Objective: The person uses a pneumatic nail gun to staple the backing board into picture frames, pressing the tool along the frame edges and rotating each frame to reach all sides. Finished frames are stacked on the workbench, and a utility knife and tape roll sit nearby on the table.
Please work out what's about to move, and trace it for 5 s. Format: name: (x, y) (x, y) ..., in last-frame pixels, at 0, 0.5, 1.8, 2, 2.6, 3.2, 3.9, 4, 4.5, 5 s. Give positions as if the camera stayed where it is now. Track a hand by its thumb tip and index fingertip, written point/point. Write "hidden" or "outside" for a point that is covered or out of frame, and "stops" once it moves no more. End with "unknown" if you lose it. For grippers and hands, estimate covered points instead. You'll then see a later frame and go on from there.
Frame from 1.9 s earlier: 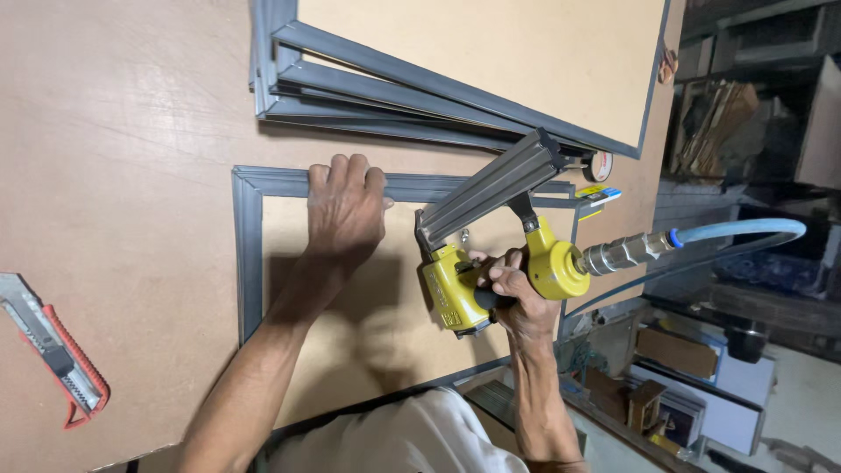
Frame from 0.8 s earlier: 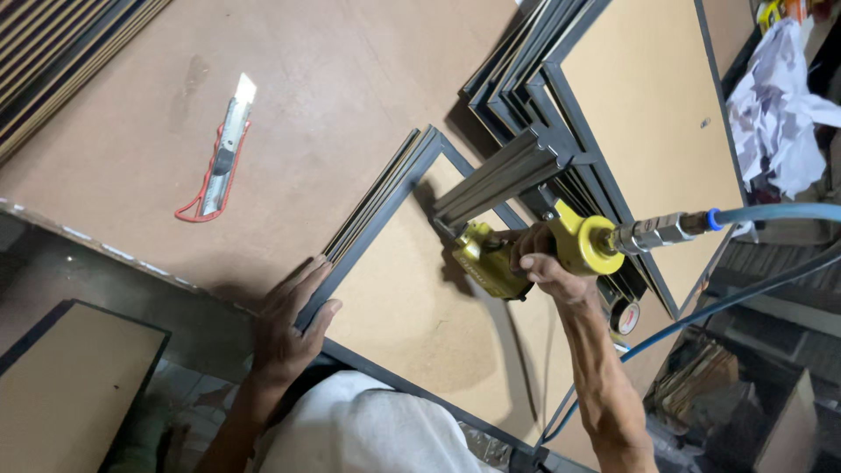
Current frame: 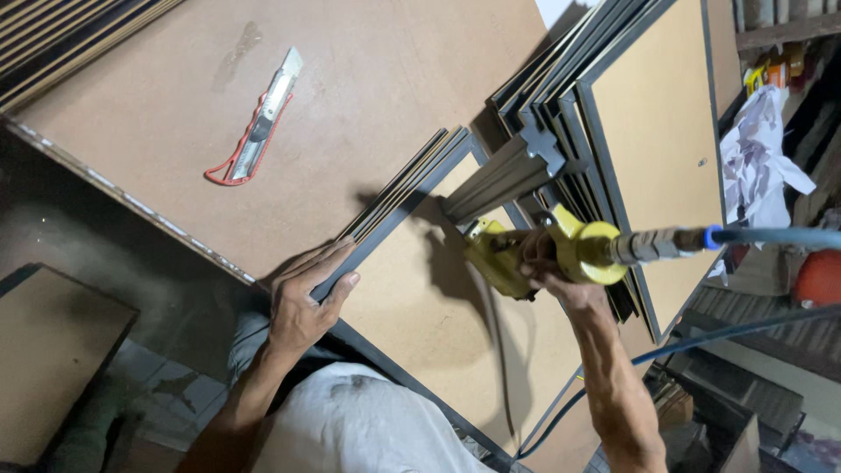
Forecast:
yellow pneumatic nail gun: (532, 234) (466, 278) (586, 293) (525, 363) (489, 375) (529, 416) (544, 444) (544, 445) (634, 468) outside
black-edged picture frame: (460, 300) (445, 303) (453, 294) (448, 279) (459, 257) (448, 270) (467, 295) (464, 292) (489, 331) (560, 224)
left hand: (354, 271)/(348, 243) (348, 263)/(344, 239) (380, 364)/(391, 287) (377, 364)/(390, 287) (387, 364)/(402, 286) (404, 388)/(423, 323) (429, 406)/(446, 357) (427, 389)/(440, 360) (487, 442)/(498, 430) (647, 272)/(657, 260)
right hand: (524, 270)/(537, 260) (475, 317)/(485, 313) (594, 319)/(601, 313) (543, 403)/(544, 384) (512, 424)/(516, 402) (546, 463)/(544, 442) outside/(572, 462) outside/(566, 465) outside outside

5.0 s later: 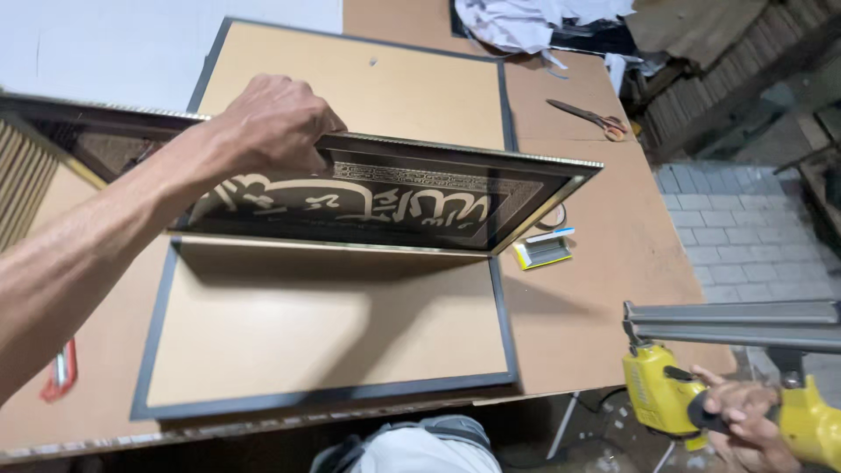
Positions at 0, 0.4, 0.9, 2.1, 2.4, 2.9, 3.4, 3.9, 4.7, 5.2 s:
yellow pneumatic nail gun: (703, 388) outside outside (448, 310) (452, 313) (441, 251) (442, 240) (441, 262) (480, 264) (476, 260)
black-edged picture frame: (328, 184) (345, 33) (326, 103) (264, 112) stops
black-edged picture frame: (328, 322) (328, 322) (328, 322) (328, 322) (328, 322) (328, 322) (328, 322) (328, 322) (308, 327) (307, 325)
left hand: (320, 147)/(311, 134) (324, 18)/(348, 8) (377, 189)/(363, 153) (397, 348)/(410, 308) (396, 348)/(414, 307) (403, 299)/(408, 262) (400, 283)/(408, 253) (389, 313)/(398, 264) (314, 254)/(292, 248) (318, 256)/(295, 249)
right hand: (741, 417)/(746, 428) outside outside (427, 307)/(443, 299) (428, 306)/(445, 301) (417, 250)/(436, 245) (419, 238)/(443, 230) (413, 259)/(429, 251) (482, 257)/(488, 260) (478, 250)/(490, 246)

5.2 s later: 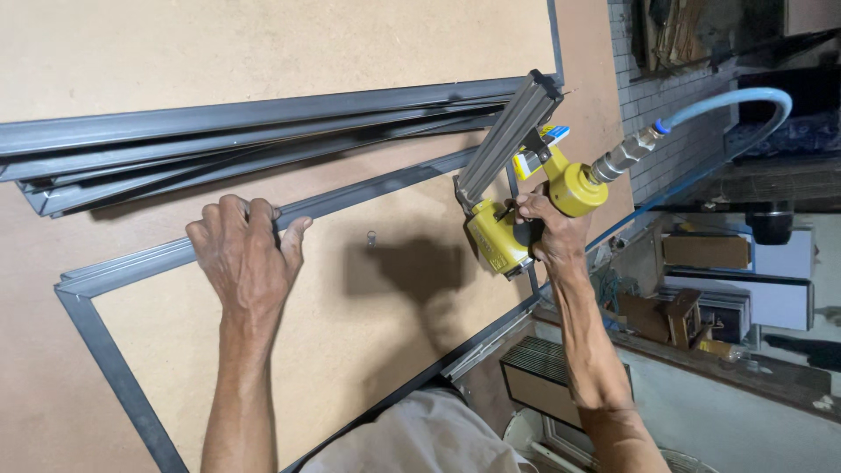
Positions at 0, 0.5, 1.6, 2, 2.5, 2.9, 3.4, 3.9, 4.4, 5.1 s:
yellow pneumatic nail gun: (523, 208) (417, 238) (260, 227) (219, 221) (246, 305) (256, 332) (341, 188) (395, 186) (395, 380) (400, 389)
black-edged picture frame: (335, 315) (301, 324) (249, 402) (223, 426) (212, 462) outside (250, 451) (312, 387) (247, 410) (240, 429)
left hand: (312, 223)/(269, 219) (301, 209)/(280, 203) (222, 425)/(172, 424) (212, 419)/(171, 417) (202, 424)/(165, 419) (197, 420)/(163, 413) (289, 409)/(204, 413) (325, 403)/(239, 383) (346, 396)/(252, 371) (346, 398)/(251, 378)
right hand: (528, 198)/(537, 190) (430, 244)/(432, 240) (286, 239)/(289, 231) (233, 235)/(241, 216) (286, 334)/(288, 306) (292, 360)/(303, 344) (359, 188)/(362, 180) (403, 197)/(405, 187) (440, 408)/(424, 371) (453, 426)/(437, 395)

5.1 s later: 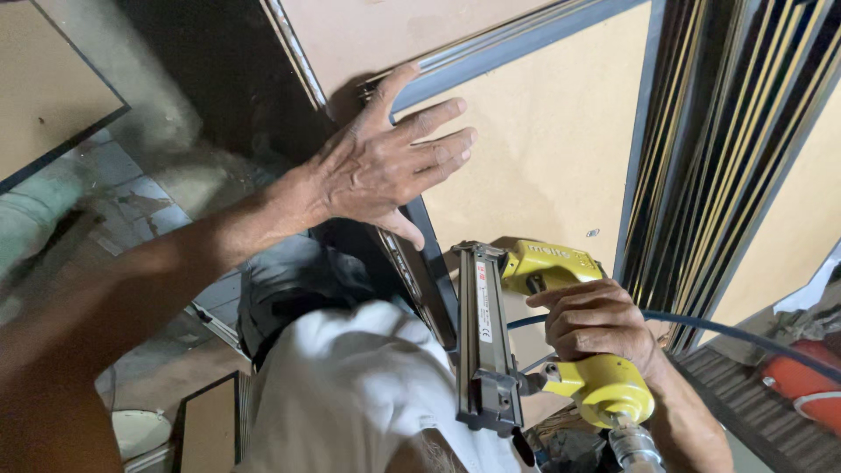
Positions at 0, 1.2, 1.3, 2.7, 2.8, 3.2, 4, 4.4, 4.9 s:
yellow pneumatic nail gun: (552, 322) (542, 405) (542, 403) (485, 414) (480, 420) (438, 445) (502, 381) (504, 400) (380, 429)
black-edged picture frame: (532, 171) (520, 245) (520, 243) (770, 254) outside outside (760, 245) stops
left hand: (412, 250)/(460, 151) (432, 320)/(475, 265) (434, 321)/(475, 266) outside outside outside (447, 359)/(497, 329) (459, 306)/(520, 279) (485, 315)/(556, 290)
right hand: (553, 390)/(560, 361) (547, 450)/(554, 432) (551, 450)/(554, 431) (493, 422)/(496, 427) (484, 429)/(488, 435) (432, 469)/outside (523, 379)/(517, 367) (512, 393)/(511, 382) (369, 443)/(375, 449)

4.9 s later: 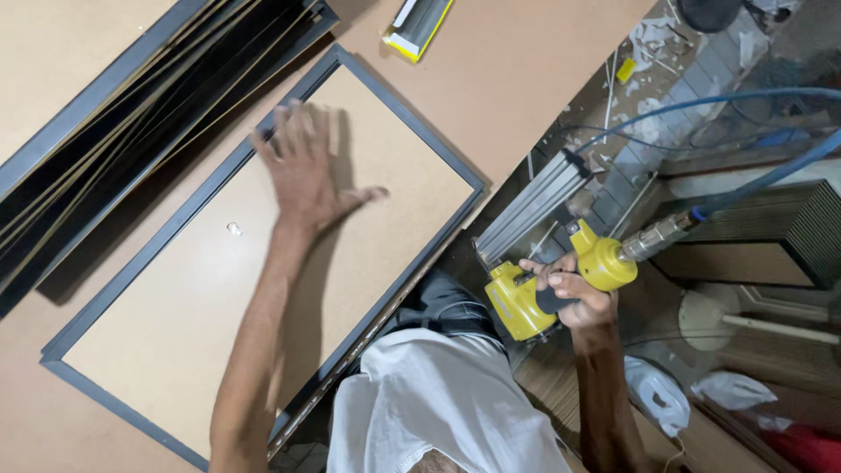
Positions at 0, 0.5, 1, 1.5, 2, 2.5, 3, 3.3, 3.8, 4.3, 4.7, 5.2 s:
yellow pneumatic nail gun: (545, 269) (554, 271) (528, 248) (441, 173) (392, 175) (389, 172) (329, 103) (328, 105) (408, 132) (433, 116) (375, 96) (347, 135)
black-edged picture frame: (263, 269) (263, 269) (272, 275) (286, 268) (286, 268) (286, 268) (286, 268) (286, 268) (286, 268) (256, 297) (257, 295) (246, 295)
left hand: (393, 199)/(336, 113) (431, 244)/(425, 177) (355, 151)/(285, 109) (416, 243)/(377, 196) (383, 251)/(360, 203) (381, 249)/(358, 203) (335, 189)/(310, 146) (327, 194)/(308, 161) (316, 215)/(273, 173) (220, 209)/(197, 212) (243, 207)/(212, 216) (227, 202)/(207, 209)
right hand: (559, 281)/(567, 272) (563, 289)/(574, 278) (540, 252)/(546, 240) (408, 187)/(408, 176) (374, 201)/(386, 180) (370, 202)/(380, 176) (302, 137)/(317, 111) (302, 139)/(316, 110) (386, 176)/(379, 153) (435, 105)/(446, 104) (375, 91)/(383, 87) (356, 131)/(358, 124)

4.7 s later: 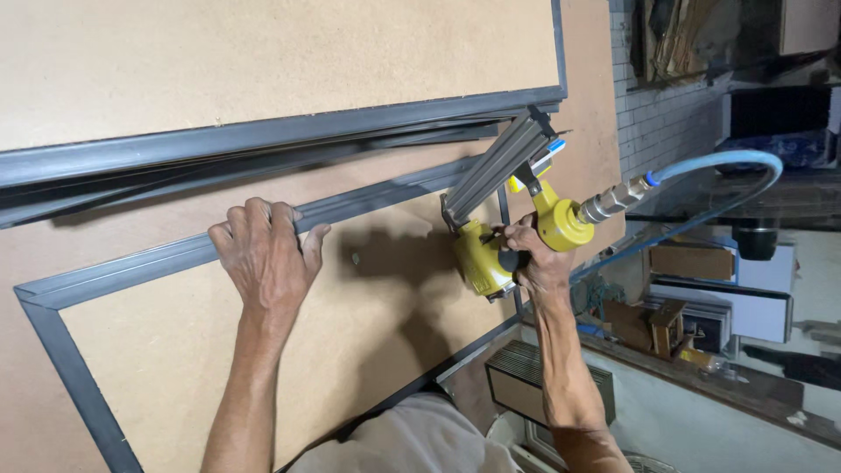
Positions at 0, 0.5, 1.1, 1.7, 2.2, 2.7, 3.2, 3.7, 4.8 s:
yellow pneumatic nail gun: (513, 230) (486, 248) (393, 261) (359, 246) (202, 244) (201, 276) (230, 359) (248, 344) (496, 288)
black-edged picture frame: (315, 335) (323, 335) (302, 333) (273, 356) (274, 342) (275, 339) (290, 329) (302, 312) (281, 305)
left hand: (327, 232)/(290, 223) (324, 223)/(299, 218) (274, 224)/(265, 211) (178, 359)/(83, 356) (183, 443)/(138, 447) (166, 453)/(122, 457) (165, 437)/(130, 433) (163, 432)/(127, 426) (426, 289)/(431, 297)
right hand: (518, 229)/(523, 229) (499, 253)/(503, 249) (413, 266)/(418, 264) (384, 265)/(395, 257) (230, 266)/(235, 248) (247, 303)/(249, 294) (275, 386)/(283, 373) (286, 373)/(298, 357) (478, 316)/(488, 313)

